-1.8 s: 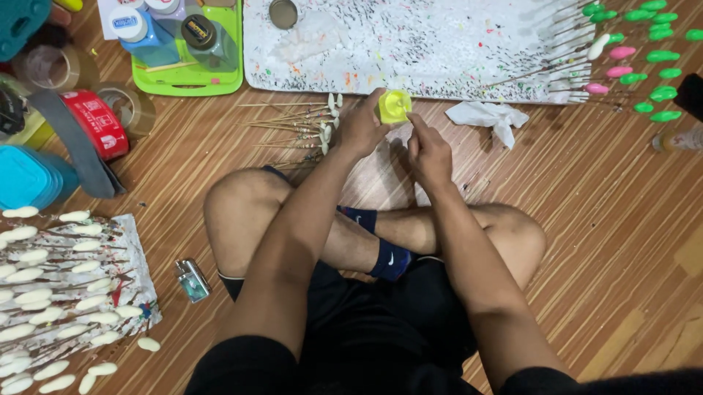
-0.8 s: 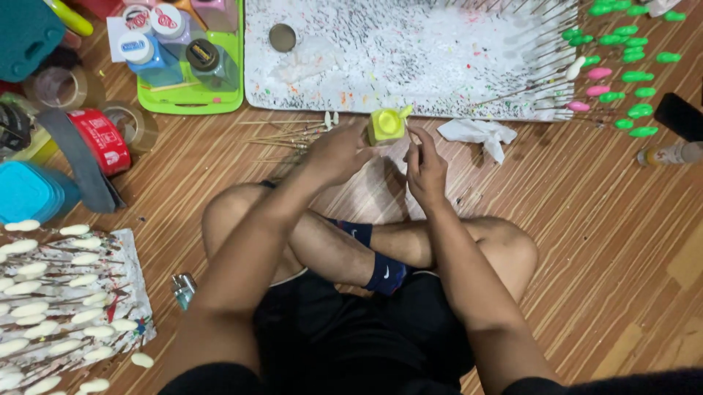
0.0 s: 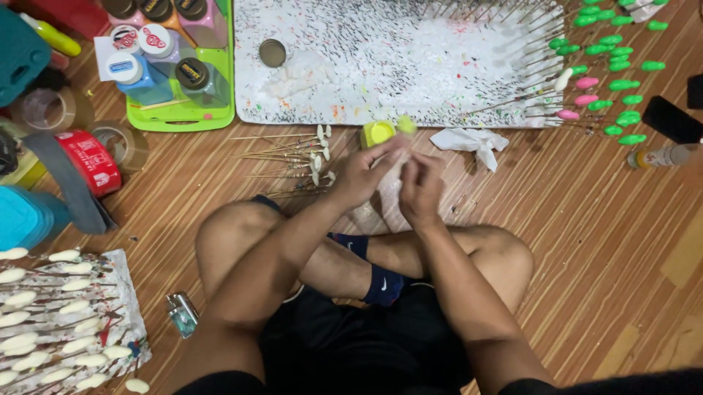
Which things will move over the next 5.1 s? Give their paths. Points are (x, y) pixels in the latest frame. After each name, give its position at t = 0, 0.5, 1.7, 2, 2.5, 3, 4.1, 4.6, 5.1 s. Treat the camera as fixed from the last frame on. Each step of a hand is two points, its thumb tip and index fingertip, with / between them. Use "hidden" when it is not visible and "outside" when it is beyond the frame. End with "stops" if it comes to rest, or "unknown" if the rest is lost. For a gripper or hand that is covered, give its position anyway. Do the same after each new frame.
yellow bird figure on a stick: (404, 134) (373, 136) (399, 138) (386, 123) (358, 93) (361, 93) (399, 140) (398, 142) (374, 114)
white bird figure on a beaded stick: (514, 100) (514, 100) (540, 144) (509, 144) (454, 137) (450, 136) (523, 139) (522, 141) (503, 136)
left hand: (399, 162)/(402, 145) (371, 141)/(380, 135) (379, 151)/(392, 143) (368, 140)/(378, 134) (350, 115)/(364, 111) (352, 115)/(365, 124) (382, 152)/(394, 157) (382, 153)/(396, 155) (365, 132)/(381, 136)
right hand: (405, 159)/(407, 152) (474, 121)/(487, 116) (483, 129)/(472, 124) (452, 133)/(441, 129) (415, 134)/(409, 134) (413, 134)/(405, 133) (477, 142)/(465, 140) (476, 141)/(463, 141) (448, 129)/(438, 128)

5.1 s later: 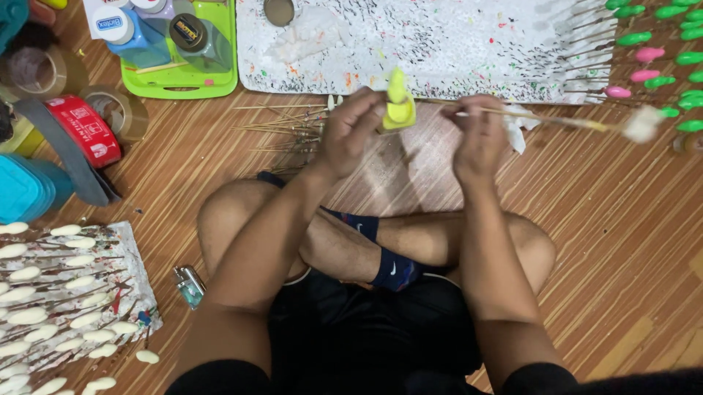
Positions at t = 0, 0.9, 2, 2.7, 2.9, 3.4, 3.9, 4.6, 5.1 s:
yellow bird figure on a stick: (395, 88) (407, 100) (419, 119) (390, 82) (397, 92) (420, 125) stops
white bird figure on a beaded stick: (544, 117) (541, 111) (567, 132) (479, 110) (510, 109) (558, 123) (558, 121) (559, 120) (571, 118)
left hand: (384, 109)/(401, 113) (387, 113)/(403, 111) (400, 130)/(414, 128) (375, 104)/(395, 101) (381, 111)/(400, 113) (400, 138)/(413, 143) (401, 138)/(415, 139) (400, 138)/(418, 136) (403, 140)/(415, 144)
right hand: (478, 105)/(466, 104) (502, 103)/(488, 101) (516, 119)/(500, 115) (432, 109)/(424, 108) (467, 103)/(457, 102) (510, 125)/(495, 124) (507, 123)/(493, 122) (525, 119)/(510, 116) (524, 106)/(511, 103)

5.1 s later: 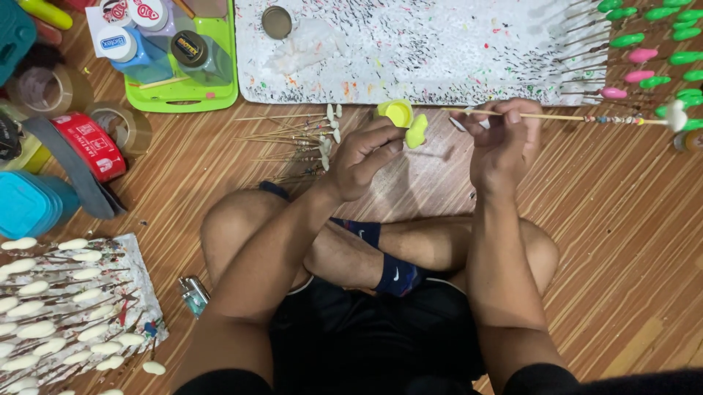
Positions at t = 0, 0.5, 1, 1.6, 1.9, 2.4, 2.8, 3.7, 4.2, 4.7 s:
yellow bird figure on a stick: (415, 133) (390, 54) outside outside outside outside outside outside hidden hidden
white bird figure on a beaded stick: (566, 117) (549, 84) (554, 69) (555, 72) (554, 76) (554, 78) (553, 78) (550, 78) (556, 78) (539, 100)
left hand: (399, 145)/(411, 147) (378, 80)/(384, 65) outside outside outside outside outside outside outside (318, 79)/(316, 62)
right hand: (519, 107)/(506, 104) (497, 85)/(492, 87) (505, 69)/(502, 68) (504, 74)/(499, 71) (504, 74)/(499, 74) (502, 76)/(496, 75) (501, 77)/(495, 77) (499, 76)/(493, 75) (503, 75)/(499, 73) (489, 89)/(482, 84)

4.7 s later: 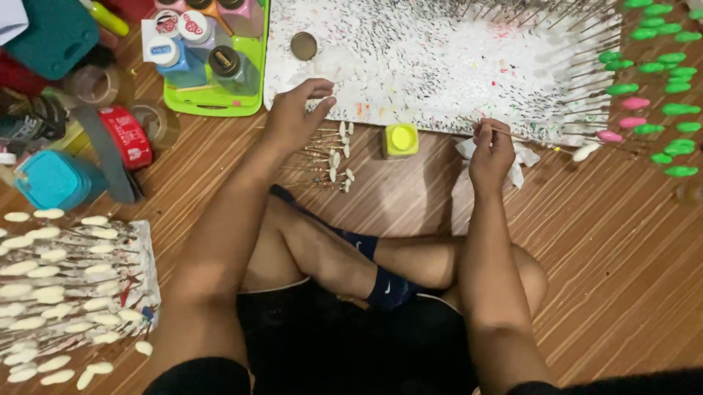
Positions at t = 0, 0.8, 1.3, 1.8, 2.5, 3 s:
white bird figure on a beaded stick: (535, 140) (536, 152) (533, 151) (540, 150) (526, 118) (530, 117)
left hand: (331, 103)/(331, 89) (327, 144)/(325, 140) (321, 152)/(319, 148) (326, 155)/(327, 151) (330, 150)/(326, 142) (333, 155)/(329, 148)
right hand: (489, 126)/(483, 121) (489, 131)/(490, 126) (488, 132)/(487, 131) (493, 131)/(492, 134) (480, 123)/(481, 123) (480, 126)/(488, 120)

